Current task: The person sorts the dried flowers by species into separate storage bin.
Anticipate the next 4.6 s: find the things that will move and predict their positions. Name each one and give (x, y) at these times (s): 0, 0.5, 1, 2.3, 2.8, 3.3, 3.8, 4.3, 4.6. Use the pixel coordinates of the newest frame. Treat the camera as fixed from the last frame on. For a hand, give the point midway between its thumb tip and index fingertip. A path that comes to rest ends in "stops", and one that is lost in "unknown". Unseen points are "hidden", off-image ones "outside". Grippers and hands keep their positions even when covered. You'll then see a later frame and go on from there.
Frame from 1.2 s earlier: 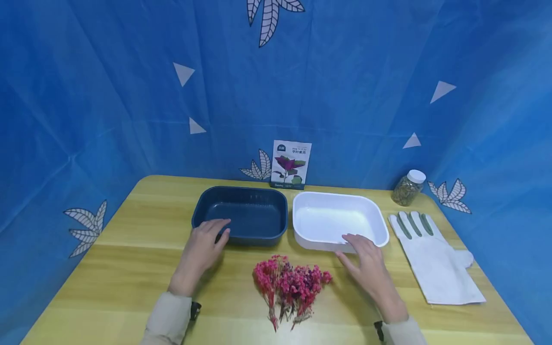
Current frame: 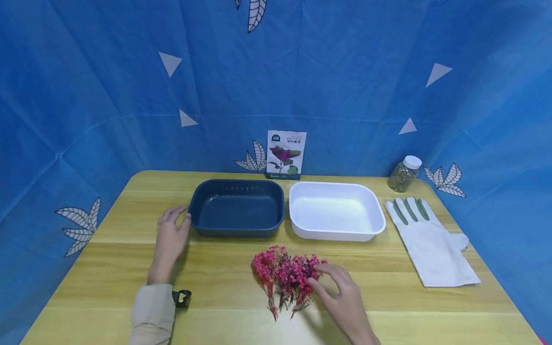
pink dried flower sprig: (307, 274) (307, 274) (307, 274) (310, 273) (310, 274) (315, 272) (320, 268) (323, 262) (319, 254)
right hand: (313, 273) (310, 277) (312, 285) (307, 289) (310, 288) (314, 282) (319, 278) (320, 271) (317, 266)

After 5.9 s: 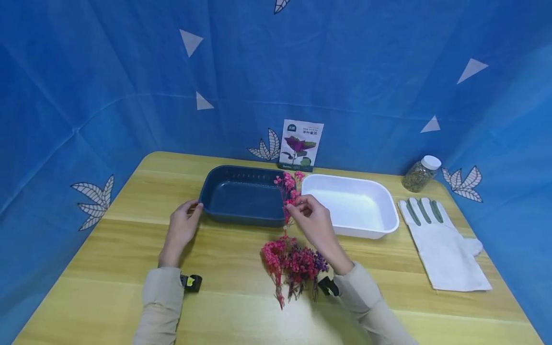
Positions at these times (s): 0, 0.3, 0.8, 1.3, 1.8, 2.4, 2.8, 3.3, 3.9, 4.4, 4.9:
pink dried flower sprig: (290, 194) (282, 184) (272, 173) (261, 187) (256, 201) stops
right hand: (291, 205) (285, 193) (276, 184) (269, 196) (267, 198) (269, 195) (273, 190) (286, 200) (287, 237) (291, 261) (290, 272)

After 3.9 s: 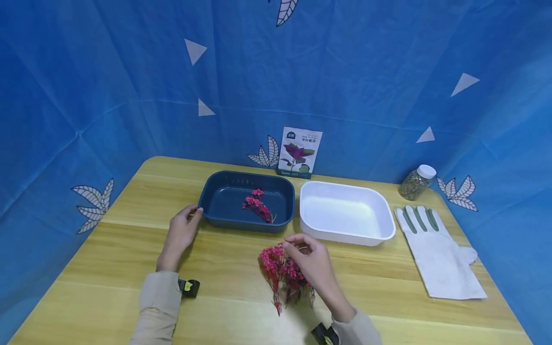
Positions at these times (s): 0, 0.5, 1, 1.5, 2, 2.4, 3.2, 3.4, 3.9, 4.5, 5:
pink dried flower sprig: (294, 271) (294, 271) (294, 271) (294, 271) (294, 271) (294, 271) (299, 267) (299, 267) (299, 268) (303, 267) (306, 266)
right hand: (286, 242) (289, 266) (289, 277) (288, 282) (288, 283) (287, 287) (284, 292) (285, 292) (289, 288) (297, 288) (300, 287)

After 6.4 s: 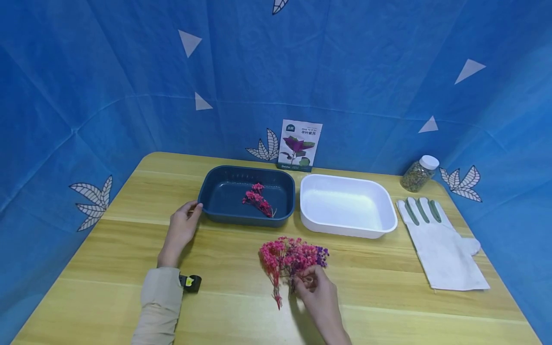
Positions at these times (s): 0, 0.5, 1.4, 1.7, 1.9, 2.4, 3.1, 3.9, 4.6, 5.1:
pink dried flower sprig: (301, 257) (301, 254) (297, 255) (295, 256) (295, 256) (300, 257) (298, 257) (303, 257) (304, 251) (300, 240)
right hand: (300, 278) (298, 272) (298, 273) (297, 275) (297, 275) (298, 274) (297, 275) (300, 276) (302, 271) (300, 257)

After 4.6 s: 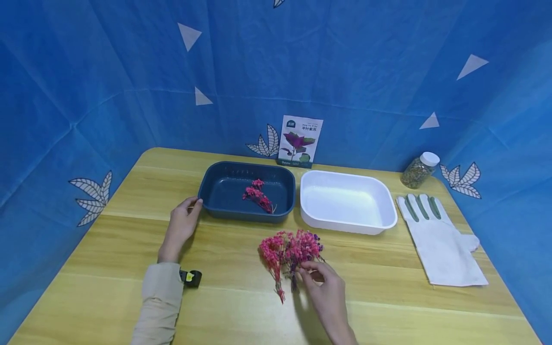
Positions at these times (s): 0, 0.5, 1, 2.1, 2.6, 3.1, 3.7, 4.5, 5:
pink dried flower sprig: (304, 247) (301, 236) (294, 213) (264, 178) (258, 189) stops
right hand: (302, 267) (300, 254) (294, 231) (262, 192) (257, 199) (261, 198) (269, 216) (278, 252) (281, 261)

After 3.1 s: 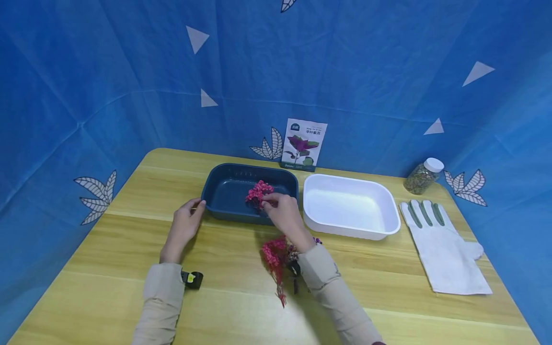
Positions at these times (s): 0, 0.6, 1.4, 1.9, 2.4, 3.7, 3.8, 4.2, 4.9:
right hand: (265, 200) (272, 218) (280, 255) (283, 264) (283, 272) (284, 275) (285, 275) stops

